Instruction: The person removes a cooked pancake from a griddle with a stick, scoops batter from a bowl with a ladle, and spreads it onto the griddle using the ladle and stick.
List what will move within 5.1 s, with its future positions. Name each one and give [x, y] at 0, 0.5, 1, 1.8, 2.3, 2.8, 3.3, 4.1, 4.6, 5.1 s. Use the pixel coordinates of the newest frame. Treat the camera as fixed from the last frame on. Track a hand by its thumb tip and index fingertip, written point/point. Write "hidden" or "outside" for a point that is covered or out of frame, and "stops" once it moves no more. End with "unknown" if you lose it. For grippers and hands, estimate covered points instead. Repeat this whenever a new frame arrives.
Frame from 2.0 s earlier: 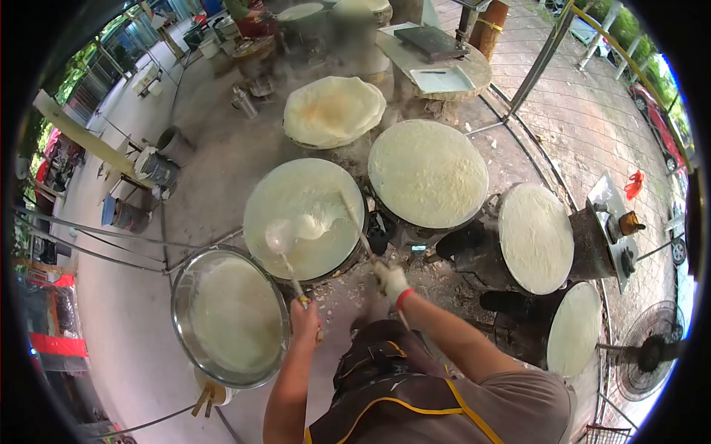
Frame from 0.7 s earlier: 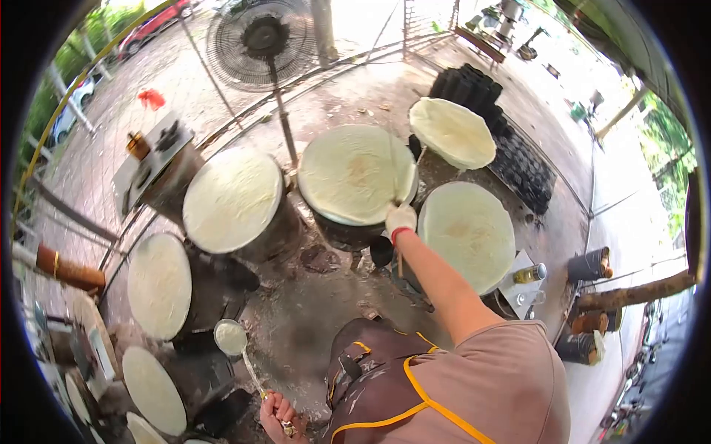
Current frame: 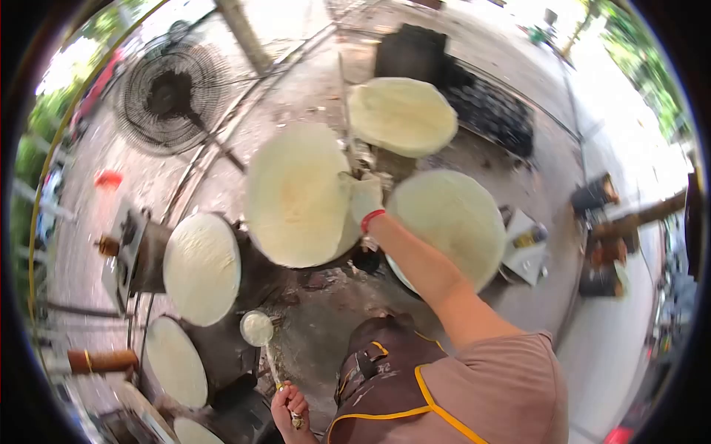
long-handled metal ladle: [270, 357] [313, 362] [310, 374] [307, 351] [305, 365] outside outside hidden outside [472, 330]
long flat wooden spreading stick: [351, 150] [508, 247] [510, 192] [398, 115] [402, 151] [320, 399] outside outside outside [477, 328]
large thin round pancake: [300, 195] [439, 231] [443, 220] [397, 84] [402, 113] stops
large thin round pancake: [447, 231] [446, 230] [444, 229] [399, 89] hidden hidden hidden hidden hidden hidden
left hand: [284, 389]/[287, 384] [315, 387]/[312, 402] [315, 397]/[318, 393] [324, 373]/[325, 387] [328, 384]/[327, 395] outside outside outside outside [480, 372]/[476, 370]
right hand: [339, 175]/[339, 174] [496, 257]/[500, 260] [494, 235]/[496, 229] [417, 112]/[413, 112] [403, 155]/[399, 151] [334, 398]/[327, 395] outside outside outside [498, 337]/[488, 325]

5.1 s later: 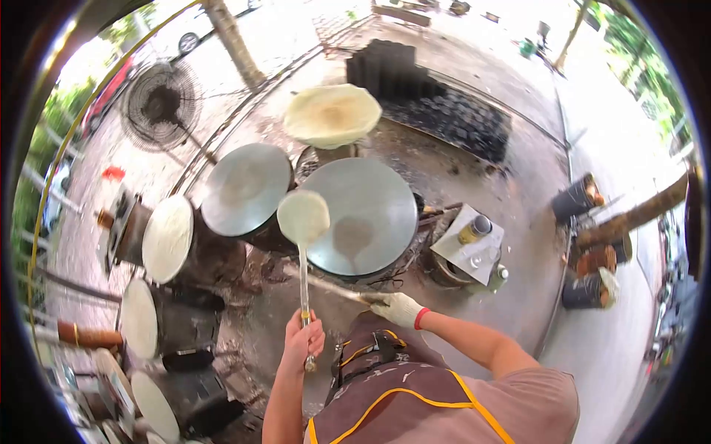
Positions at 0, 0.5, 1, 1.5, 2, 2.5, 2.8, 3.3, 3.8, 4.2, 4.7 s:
long-handled metal ladle: [303, 272] [369, 219] [340, 196] [317, 184] [290, 205] [282, 204] [271, 214] [262, 240] [302, 273] [310, 279] [293, 275]
long flat wooden spreading stick: [350, 294] [401, 251] [379, 241] [375, 231] [368, 226] [349, 217] [348, 214] [378, 195] [376, 200] [381, 224] [378, 267]
left hand: [315, 322]/[311, 318] [364, 249]/[359, 242] [319, 218]/[320, 211] [288, 212]/[295, 196] [256, 238]/[265, 217] [269, 249]/[267, 237] [280, 251]/[280, 249] [281, 279]/[279, 278] [308, 321]/[301, 312] [314, 327]/[305, 317] [290, 322]/[284, 310]
right hand: [374, 309]/[368, 296] [398, 267]/[404, 261] [374, 254]/[381, 251] [372, 232]/[373, 231] [370, 228]/[373, 224] [353, 225]/[353, 227] [358, 220]/[358, 222] [380, 193]/[378, 196] [377, 200]/[376, 203] [385, 224]/[382, 226] [385, 275]/[382, 274]

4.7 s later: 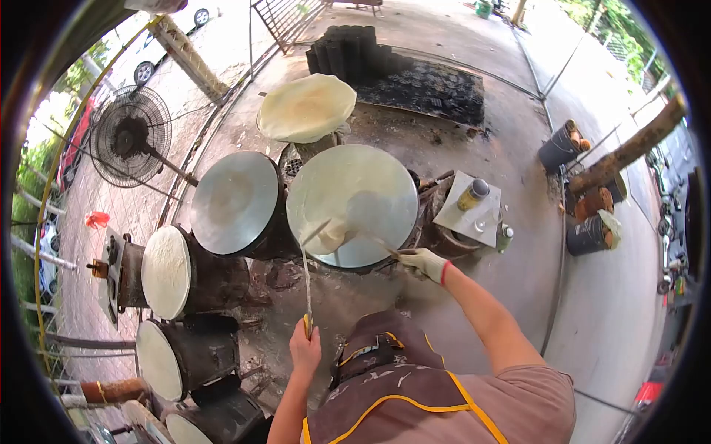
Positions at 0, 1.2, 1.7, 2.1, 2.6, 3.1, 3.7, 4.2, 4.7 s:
long-handled metal ladle: [307, 280] [223, 344] [293, 330] [323, 313] [317, 309] [331, 311] [343, 301] [347, 267] [278, 264]
long flat wooden spreading stick: [391, 251] [359, 282] [395, 286] [405, 289] [401, 248] [404, 239] [405, 217] [394, 268] [380, 255]
left hand: [316, 329]/[306, 318] [239, 383]/[241, 379] [313, 383]/[313, 371] [341, 371]/[340, 360] [325, 358]/[325, 350] [336, 350]/[335, 343] [352, 331]/[346, 339] [363, 291]/[361, 294] [287, 297]/[289, 298]
right hand: [400, 257]/[396, 257] [348, 287]/[344, 290] [401, 296]/[403, 295] [414, 298]/[414, 295] [402, 256]/[402, 244] [403, 246]/[403, 240] [405, 225]/[402, 224] [401, 276]/[396, 271] [377, 256]/[374, 249]

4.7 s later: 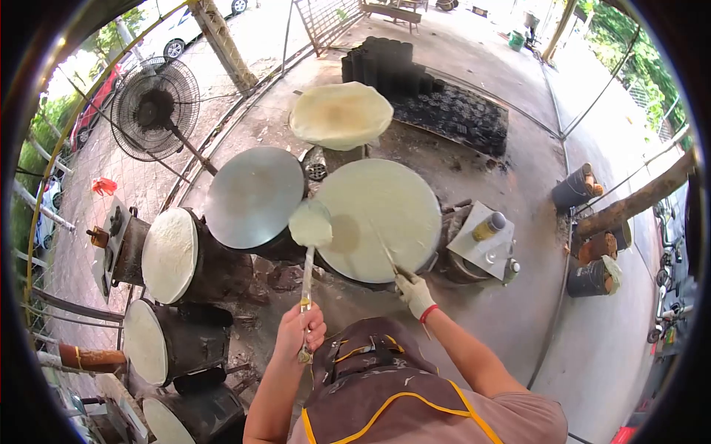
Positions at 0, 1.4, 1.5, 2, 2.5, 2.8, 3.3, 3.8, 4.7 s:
long-handled metal ladle: [308, 272] [221, 173] [217, 173] [201, 190] [184, 199] [169, 208] [156, 252] [160, 268] [156, 298]
long flat wooden spreading stick: [400, 274] [263, 204] [253, 192] [264, 193] [238, 193] [236, 187] [262, 209] [270, 201] [246, 260]
left hand: [313, 307]/[315, 308] [202, 205]/[204, 190] [197, 207]/[201, 190] [180, 223]/[185, 206] [178, 236]/[175, 222] [179, 237]/[180, 232] [171, 273]/[170, 269] [176, 288]/[176, 285] [165, 324]/[168, 316]
right hand: [398, 276]/[395, 268] [259, 204]/[263, 201] [252, 195]/[256, 195] [259, 195]/[264, 194] [241, 195]/[245, 199] [242, 190]/[246, 196] [273, 202]/[277, 209] [276, 194]/[283, 200] [244, 261]/[245, 266]

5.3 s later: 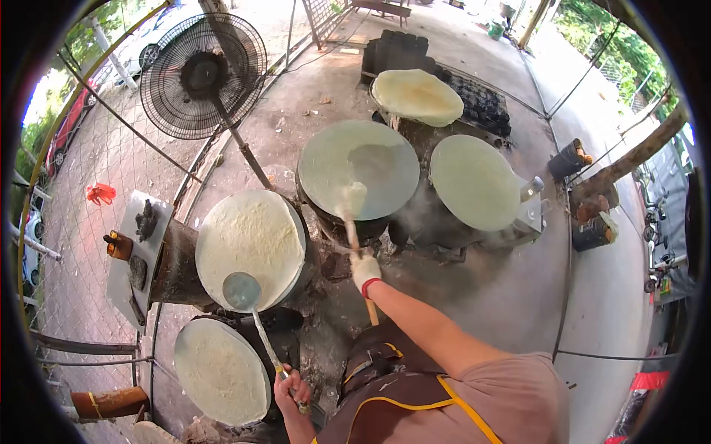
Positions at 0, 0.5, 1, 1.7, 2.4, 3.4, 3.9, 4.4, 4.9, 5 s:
long-handled metal ladle: [263, 335] [282, 328] [372, 267] [374, 242] [348, 249] [380, 242] [375, 220] [382, 207] [296, 332] [272, 371]
long flat wooden spreading stick: [357, 250] [384, 241] [427, 221] [418, 160] [426, 219] [406, 156] [415, 192] [435, 195] [336, 259] [290, 287]
left hand: [286, 377]/[286, 368] [308, 365]/[311, 361] [401, 307]/[400, 305] [400, 283]/[396, 281] [369, 291]/[365, 288] [397, 272]/[394, 269] [395, 243]/[395, 249] [406, 241]/[408, 247] [334, 353]/[333, 353] [308, 381]/[305, 381]
right hand: [353, 253]/[355, 258] [381, 243]/[377, 251] [431, 223]/[429, 226] [424, 168]/[423, 164] [428, 223]/[423, 218] [409, 158]/[405, 158] [419, 190]/[409, 192] [435, 198]/[428, 196] [348, 279]/[349, 279] [299, 304]/[303, 303]

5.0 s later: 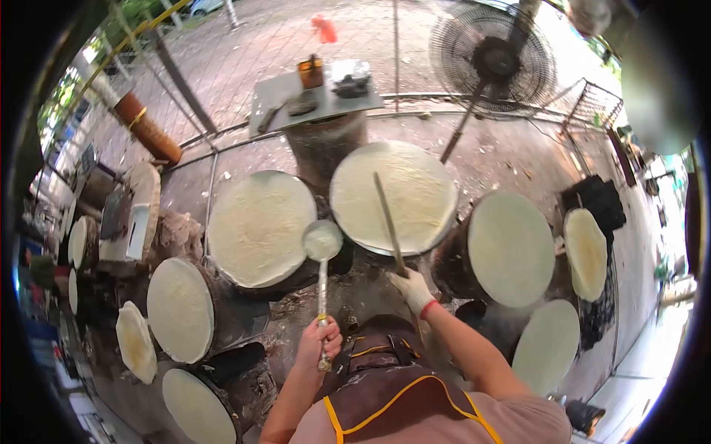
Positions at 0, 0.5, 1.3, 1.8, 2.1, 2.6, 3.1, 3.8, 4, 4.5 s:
long-handled metal ladle: [322, 286] [191, 294] [236, 242] [260, 238] [276, 241] [400, 260] [440, 261] [376, 353] [306, 435] outside
long flat wooden spreading stick: [399, 258] [300, 194] [451, 200] [449, 197] [490, 177] [646, 229] [577, 254] [429, 321] [368, 367] outside
large thin round pancake: [262, 229] [257, 228] [389, 195] [391, 185] [414, 171] [619, 236] [588, 256] [588, 256] [588, 256] hidden
large thin round pancake: [393, 198] [393, 198] [391, 194] [389, 192] [411, 177] [623, 238] hidden hidden hidden hidden
left hand: [334, 324]/[331, 321] [205, 313]/[204, 312] [237, 265]/[240, 266] [260, 260]/[261, 262] [279, 264]/[279, 266] [396, 280]/[395, 288] [436, 289]/[435, 300] [375, 386]/[389, 384] outside outside
right hand: [389, 274]/[390, 276] [292, 206]/[304, 211] [439, 203]/[445, 208] [439, 188]/[436, 194] [473, 177]/[470, 177] [639, 223]/[639, 219] [579, 263]/[578, 261] [443, 333]/[431, 319] [396, 379]/[382, 360] outside

